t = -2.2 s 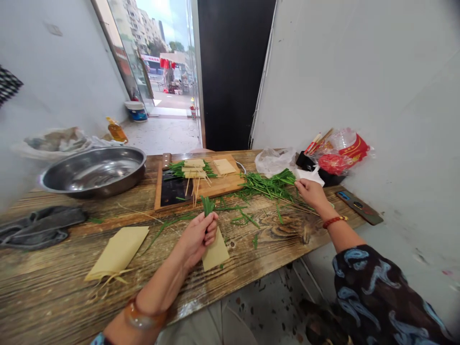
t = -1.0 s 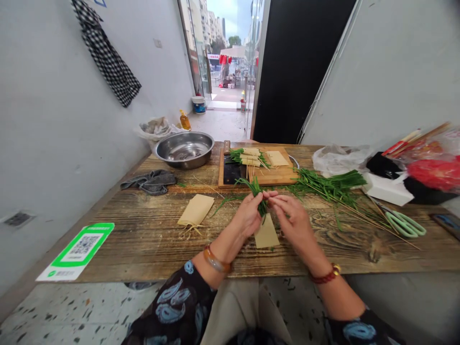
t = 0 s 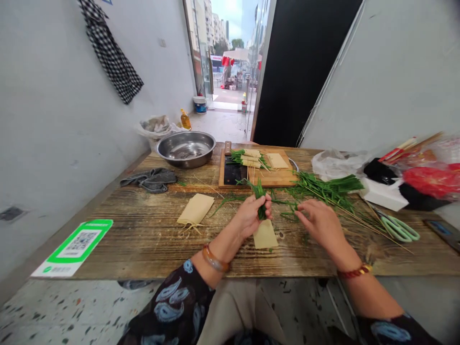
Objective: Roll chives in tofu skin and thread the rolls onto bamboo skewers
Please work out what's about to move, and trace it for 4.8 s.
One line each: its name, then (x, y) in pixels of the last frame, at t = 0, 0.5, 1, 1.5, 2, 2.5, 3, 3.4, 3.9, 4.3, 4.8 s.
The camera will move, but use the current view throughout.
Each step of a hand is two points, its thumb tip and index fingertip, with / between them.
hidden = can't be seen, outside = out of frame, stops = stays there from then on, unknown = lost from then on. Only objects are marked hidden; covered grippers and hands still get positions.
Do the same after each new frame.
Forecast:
small bunch of green chives: (260, 199) (281, 213) (280, 210) (273, 200) (263, 198) (271, 209) (277, 211) (268, 207) (268, 203) (272, 200) (270, 192)
left hand: (270, 197)/(270, 200) (291, 220)/(282, 230) (290, 216)/(282, 225) (283, 204)/(278, 209) (275, 199)/(274, 208) (285, 213)/(275, 222) (291, 219)/(283, 222) (275, 200)/(273, 211) (272, 196)/(277, 190) (278, 197)/(277, 201) (280, 197)/(272, 206)
right hand: (295, 213)/(295, 213) (282, 204)/(269, 203) (288, 209)/(284, 208) (280, 200)/(273, 203) (270, 206)/(262, 194) (278, 207)/(264, 198) (282, 209)/(276, 209) (292, 199)/(282, 194) (266, 212)/(271, 190) (273, 212)/(272, 192) (352, 201)/(348, 196)

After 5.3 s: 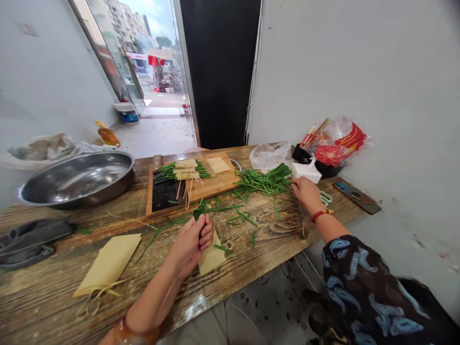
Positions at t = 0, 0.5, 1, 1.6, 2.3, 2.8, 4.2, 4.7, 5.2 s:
small bunch of green chives: (201, 212) (201, 226) (200, 225) (204, 226) (198, 234) (196, 232) (214, 255) (208, 260) (180, 262)
bamboo skewer: hidden (269, 219) hidden hidden hidden (280, 221) stops
left hand: (211, 216)/(207, 227) (208, 216)/(209, 224) (206, 216)/(208, 224) (207, 218)/(213, 219) (197, 218)/(199, 224) (198, 217)/(202, 224) (215, 259)/(217, 261) (203, 267)/(205, 272) (180, 265)/(176, 271)
right hand: (293, 185)/(290, 184) (274, 190)/(274, 190) (261, 203)/(266, 204) (208, 226)/(209, 230) (248, 217)/(242, 202) (275, 210)/(275, 214) (219, 253)/(209, 254) (220, 252)/(210, 249) (248, 247)/(246, 238)

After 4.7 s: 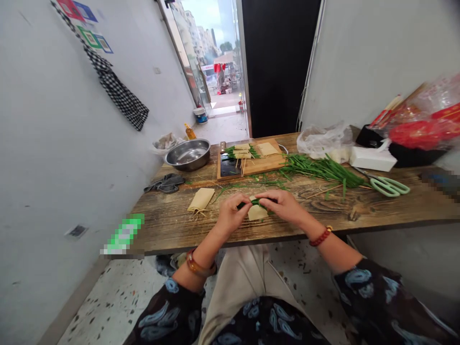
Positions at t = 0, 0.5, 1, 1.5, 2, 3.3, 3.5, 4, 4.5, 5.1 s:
small bunch of green chives: (254, 202) (238, 197) (246, 197) (256, 206) (256, 207) (255, 206) (257, 210) (258, 213) (259, 212) hidden
tofu skin sheet: (257, 211) (257, 211) (257, 211) (257, 211) (257, 211) (255, 201) stops
left hand: (252, 205)/(252, 208) (238, 199)/(236, 201) (246, 199)/(244, 201) (254, 212)/(251, 213) (252, 210)/(252, 212) (252, 210)/(255, 211) (254, 214)/(258, 217) (259, 220)/(260, 216) stops
right hand: (263, 199)/(257, 198) (287, 207)/(285, 202) (247, 211)/(246, 219) (256, 209)/(260, 220) (272, 202)/(264, 187) (258, 207)/(255, 207) (260, 210)/(256, 212) (262, 212)/(259, 215) stops

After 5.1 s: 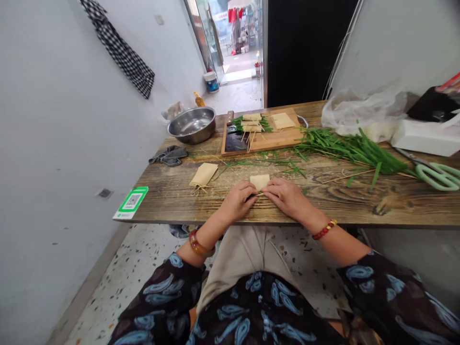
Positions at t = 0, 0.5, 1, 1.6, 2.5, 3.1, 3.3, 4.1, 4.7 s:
left hand: (259, 198)/(259, 198) (258, 192)/(257, 197) (255, 190)/(256, 195) (257, 192)/(260, 194) (260, 191)/(262, 194) (259, 191)/(261, 192) (258, 193)/(260, 193) (256, 189)/(256, 192) (254, 187)/(257, 189)

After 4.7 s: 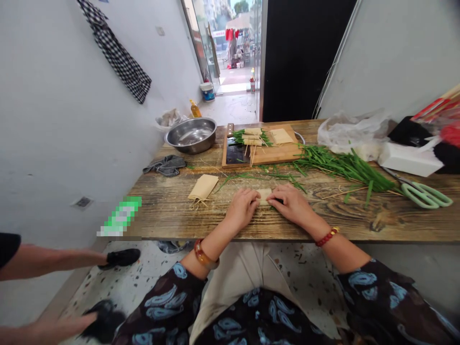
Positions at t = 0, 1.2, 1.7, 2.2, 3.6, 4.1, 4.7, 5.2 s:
left hand: (258, 201)/(260, 203) (259, 199)/(259, 203) (261, 200)/(259, 202) (260, 198)/(259, 202) (260, 195)/(260, 196) stops
right hand: (268, 201)/(269, 204) (269, 199)/(270, 202) (269, 195)/(267, 197) (268, 198)/(268, 199) (267, 193)/(268, 195) stops

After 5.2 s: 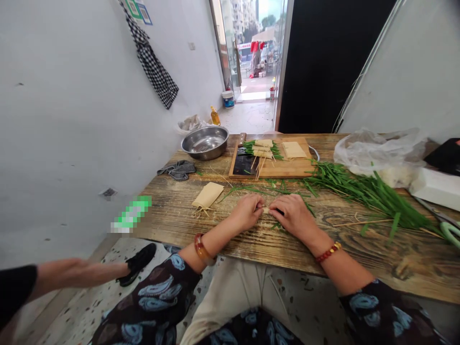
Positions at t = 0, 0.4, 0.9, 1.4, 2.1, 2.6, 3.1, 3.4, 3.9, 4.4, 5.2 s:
tofu skin sheet: (266, 210) (266, 212) (265, 207) (273, 197) (273, 197) (272, 194) (271, 194) stops
left hand: (261, 210)/(264, 208) (263, 211)/(267, 212) (273, 201)/(273, 211) (275, 197)/(276, 199) (276, 198)/(273, 197) (279, 197)/(275, 196) (275, 197)/(272, 195) (274, 195)/(271, 193) stops
right hand: (269, 211)/(271, 212) (270, 212)/(270, 213) (275, 211)/(268, 208) (287, 196)/(285, 187) (276, 197)/(275, 195) (277, 196)/(277, 193) (331, 213)/(326, 207) (343, 219)/(341, 223) (355, 201)/(349, 201) (367, 176)/(353, 174) (374, 220)/(373, 223)

